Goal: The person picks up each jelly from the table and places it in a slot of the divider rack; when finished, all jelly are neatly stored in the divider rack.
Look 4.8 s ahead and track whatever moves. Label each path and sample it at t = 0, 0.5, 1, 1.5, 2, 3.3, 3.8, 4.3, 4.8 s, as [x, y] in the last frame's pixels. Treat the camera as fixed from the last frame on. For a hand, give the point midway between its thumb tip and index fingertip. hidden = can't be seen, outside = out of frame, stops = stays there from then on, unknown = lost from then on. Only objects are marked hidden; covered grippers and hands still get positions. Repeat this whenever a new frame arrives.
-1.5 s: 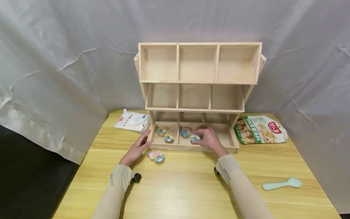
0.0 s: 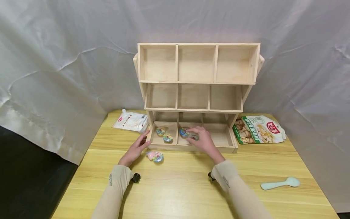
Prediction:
pink jelly cup with colorful lid: [158, 158] [158, 158] [158, 158] [159, 157] [161, 156] [176, 144] [183, 139] [194, 134] [206, 129]
right hand: [187, 135] [166, 150] [158, 157] [157, 157] [160, 158] [176, 145] [183, 140] [193, 134] [205, 129]

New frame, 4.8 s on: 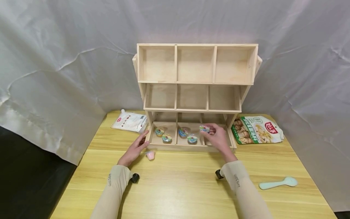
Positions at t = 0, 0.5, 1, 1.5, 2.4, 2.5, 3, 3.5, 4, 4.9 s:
pink jelly cup with colorful lid: [150, 155] [150, 155] [150, 155] [150, 155] [150, 155] [150, 155] [150, 155] [150, 155] [151, 157] [167, 161]
right hand: [204, 129] [211, 128] [208, 130] [207, 132] [207, 132] [208, 130] [194, 130] [152, 157] [150, 159] [165, 163]

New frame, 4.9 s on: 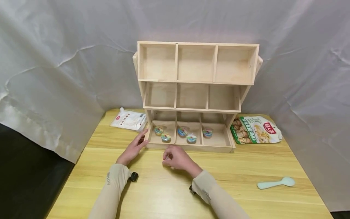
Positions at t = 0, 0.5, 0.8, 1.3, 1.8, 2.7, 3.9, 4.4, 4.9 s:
pink jelly cup with colorful lid: [166, 160] [171, 156] [173, 157] [176, 158] [177, 157] [192, 142] [219, 139] stops
right hand: [164, 162] [167, 158] [170, 158] [175, 158] [175, 156] [191, 141] [220, 137] stops

